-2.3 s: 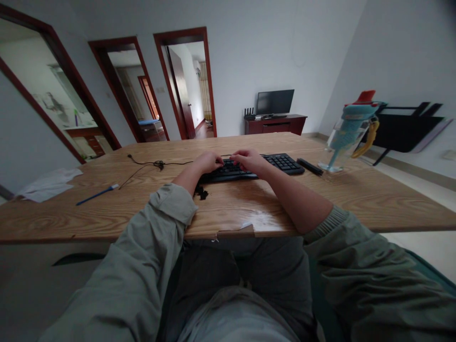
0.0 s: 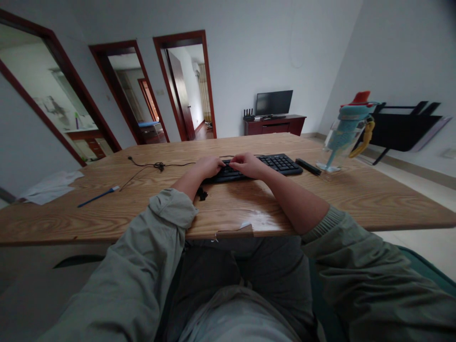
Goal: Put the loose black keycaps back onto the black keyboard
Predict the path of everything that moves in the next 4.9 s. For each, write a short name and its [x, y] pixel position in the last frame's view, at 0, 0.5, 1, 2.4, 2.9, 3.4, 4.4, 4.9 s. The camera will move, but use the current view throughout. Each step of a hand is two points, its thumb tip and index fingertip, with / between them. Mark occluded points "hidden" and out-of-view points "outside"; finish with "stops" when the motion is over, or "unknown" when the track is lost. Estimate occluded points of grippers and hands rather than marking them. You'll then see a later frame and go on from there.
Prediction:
black keycap: hidden hidden hidden hidden hidden hidden [208, 194] [226, 159]
right hand: [231, 165]/[230, 169] [231, 166]/[231, 169] [231, 165]/[231, 169] [232, 167]/[234, 172] [233, 165]/[234, 170] [233, 168]/[234, 172] [210, 199]/[207, 198] [227, 163]/[228, 162]

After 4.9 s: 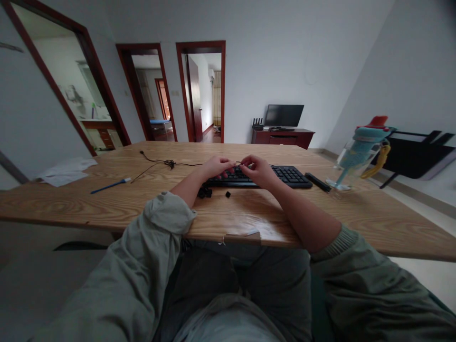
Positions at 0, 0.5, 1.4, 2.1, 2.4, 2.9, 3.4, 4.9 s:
left hand: [235, 164]/[235, 167] [242, 167]/[243, 162] [243, 168]/[244, 161] [244, 168]/[244, 163] [240, 169]/[245, 163] [242, 169]/[245, 162] [244, 169]/[246, 162] [244, 171]/[248, 164]
right hand: [239, 168]/[240, 167] [240, 169]/[241, 165] [245, 164]/[243, 167] [245, 165]/[244, 164] [245, 164]/[243, 165] [244, 163]/[245, 163] [245, 164]/[248, 162] [250, 165]/[249, 158]

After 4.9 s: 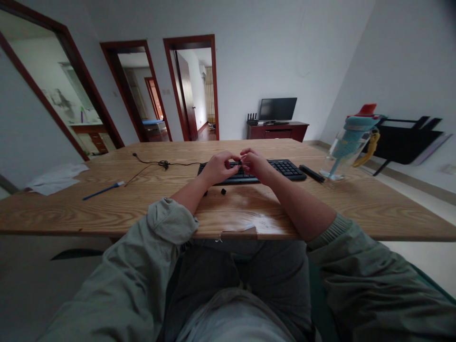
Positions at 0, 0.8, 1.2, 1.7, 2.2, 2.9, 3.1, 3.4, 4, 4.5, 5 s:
black keycap: [239, 163] [235, 157] [234, 169] [236, 170] [235, 170] hidden hidden hidden [234, 171] stops
left hand: [238, 167]/[241, 160] [234, 163]/[235, 157] [233, 172]/[235, 170] [234, 173]/[236, 174] [233, 173]/[237, 173] [230, 175]/[236, 176] [229, 177]/[236, 178] [232, 175]/[236, 176] stops
right hand: [243, 161]/[243, 154] [239, 158]/[238, 159] [243, 157]/[242, 156] [243, 158]/[242, 153] [242, 158]/[241, 154] [241, 160]/[239, 157] [241, 159]/[239, 157] [240, 162]/[238, 159] [240, 163]/[238, 161] stops

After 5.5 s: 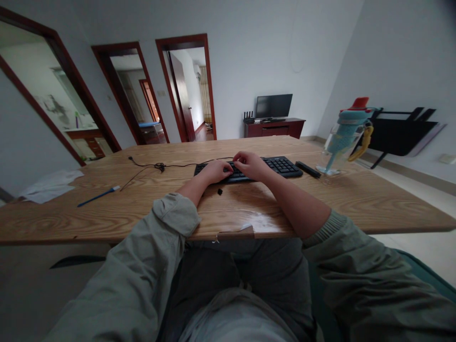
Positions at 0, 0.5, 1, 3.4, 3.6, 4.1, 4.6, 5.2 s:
black keycap: [232, 170] hidden hidden [234, 156] [234, 155] [235, 157] [227, 165] [227, 166]
left hand: [231, 174]/[233, 174] [231, 174]/[233, 175] [230, 176]/[232, 177] [233, 218]/[248, 215] [238, 160]/[239, 155] [233, 157]/[234, 155] [227, 169]/[228, 168] [226, 168]/[226, 169]
right hand: [236, 164]/[234, 164] [236, 165]/[234, 164] [236, 165]/[234, 165] [236, 157]/[235, 164] [235, 155]/[234, 161] [236, 155]/[236, 163] [236, 157]/[234, 161] [234, 159]/[235, 167]

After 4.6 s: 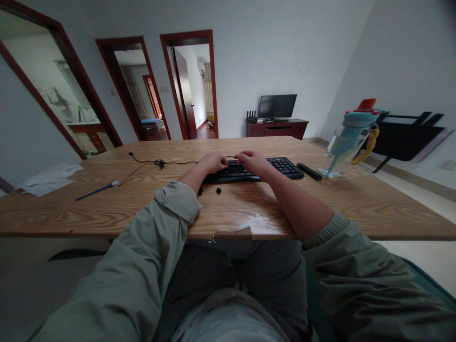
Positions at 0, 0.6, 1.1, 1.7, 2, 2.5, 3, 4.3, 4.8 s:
left hand: [227, 167]/[228, 167] [226, 167]/[226, 168] [227, 167]/[228, 168] [227, 167]/[229, 166] [227, 166]/[229, 166] [227, 166]/[229, 166] [222, 169]/[228, 169] [220, 171]/[228, 168] [219, 172]/[225, 171]
right hand: [237, 156]/[234, 160] [235, 158]/[235, 165] [235, 158]/[235, 165] [235, 158]/[236, 166] [235, 158]/[234, 164] [235, 158]/[234, 165] [234, 158]/[235, 166] [237, 162]/[241, 170] [237, 164]/[239, 169]

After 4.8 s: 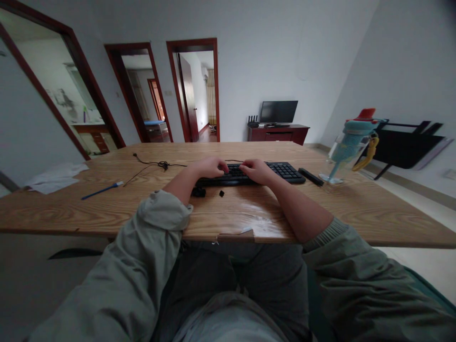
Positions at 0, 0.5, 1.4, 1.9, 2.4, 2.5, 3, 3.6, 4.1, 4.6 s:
black keycap: [222, 194] [225, 184] [233, 165] [241, 159] [249, 157] [249, 159] [244, 169] [246, 162] [247, 156] [246, 158]
left hand: [222, 176]/[228, 174] [225, 184]/[226, 182] [231, 168]/[233, 166] [239, 161]/[240, 157] [249, 160]/[249, 159] [249, 162]/[248, 160] [245, 172]/[245, 172] [245, 163]/[243, 162] [247, 159]/[245, 157] [248, 156]/[246, 156]
right hand: [240, 167]/[241, 173] [239, 170]/[240, 174] [233, 171]/[232, 168] [241, 160]/[236, 158] [249, 157]/[245, 160] [250, 159]/[246, 161] [252, 161]/[249, 162] [250, 163]/[248, 163] [248, 160]/[248, 158] [248, 158]/[248, 159]

